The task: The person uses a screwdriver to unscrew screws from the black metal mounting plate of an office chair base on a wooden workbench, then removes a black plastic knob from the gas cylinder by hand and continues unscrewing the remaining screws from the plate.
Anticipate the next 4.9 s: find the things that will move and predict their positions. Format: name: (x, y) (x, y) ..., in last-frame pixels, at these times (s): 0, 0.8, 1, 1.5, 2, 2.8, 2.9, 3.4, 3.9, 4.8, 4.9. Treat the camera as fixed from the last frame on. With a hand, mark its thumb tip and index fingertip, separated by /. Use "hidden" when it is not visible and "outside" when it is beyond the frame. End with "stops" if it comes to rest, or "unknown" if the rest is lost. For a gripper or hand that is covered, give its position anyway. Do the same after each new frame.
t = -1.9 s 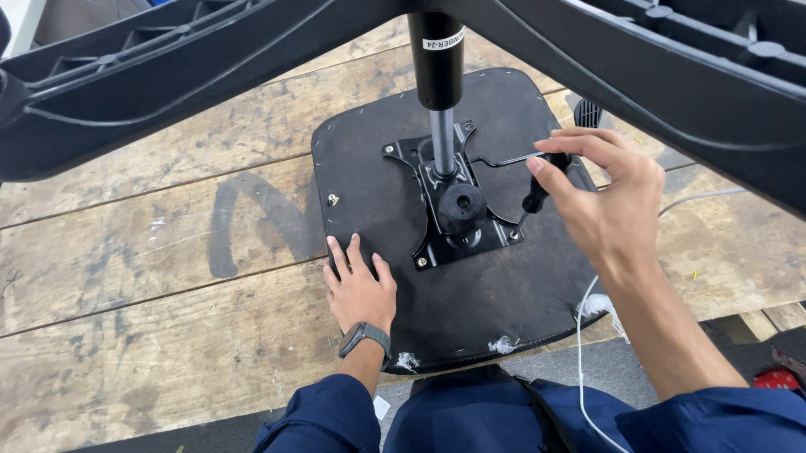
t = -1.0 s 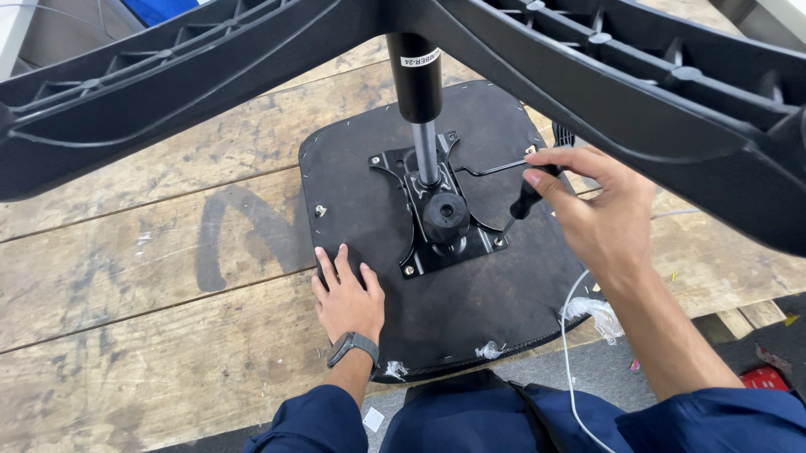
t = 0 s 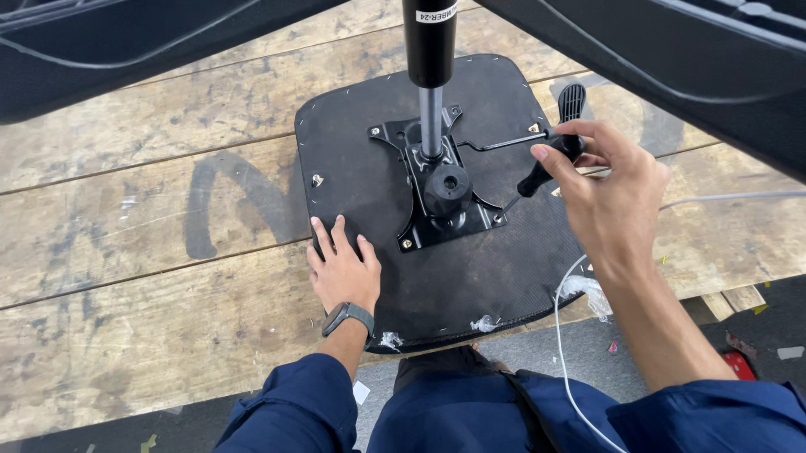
black-handled screwdriver: (534, 180) (545, 183) (549, 185) (541, 180) (550, 187) (543, 179) (551, 185) (539, 176) (550, 185) (537, 176) (535, 177)
right hand: (539, 154)/(557, 133) (554, 146)/(566, 146) (558, 142)/(576, 160) (550, 172)/(548, 157) (559, 151)/(573, 171) (545, 183)/(557, 153) (549, 158)/(574, 164) (543, 177)/(546, 152) (543, 151)/(576, 163) (557, 178)/(524, 154) (543, 184)/(538, 153)

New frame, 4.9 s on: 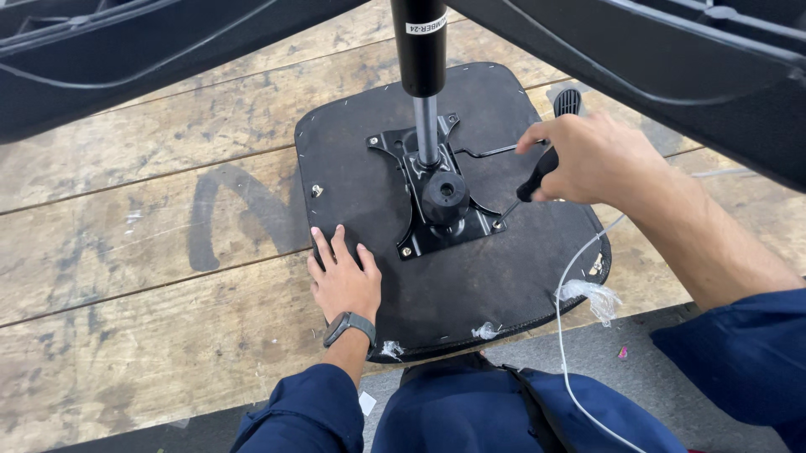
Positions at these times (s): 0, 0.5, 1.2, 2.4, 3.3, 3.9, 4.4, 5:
left hand: (360, 248)/(337, 227) (361, 249)/(337, 228) (362, 250)/(338, 228) (362, 250)/(339, 228) (344, 246)/(311, 238) stops
right hand: (541, 191)/(535, 159) (539, 185)/(543, 160) (543, 162)/(554, 170) (539, 195)/(535, 155) (539, 154)/(552, 156) (533, 174)/(539, 156) (538, 165)/(544, 157) (540, 160)/(543, 161)

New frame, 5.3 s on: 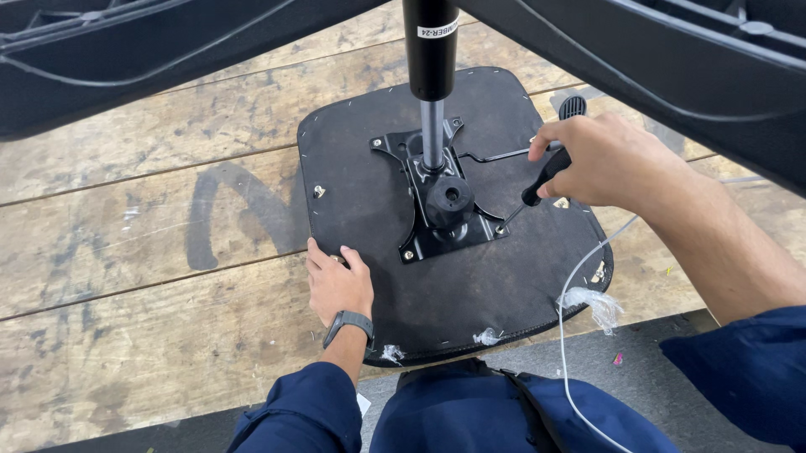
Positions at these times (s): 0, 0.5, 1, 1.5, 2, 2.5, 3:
right hand: (537, 194)/(538, 160) (546, 176)/(548, 179) (528, 156)/(551, 175) (523, 194)/(538, 169) (539, 188)/(542, 174) (536, 162)/(548, 167) (546, 167)/(565, 180)

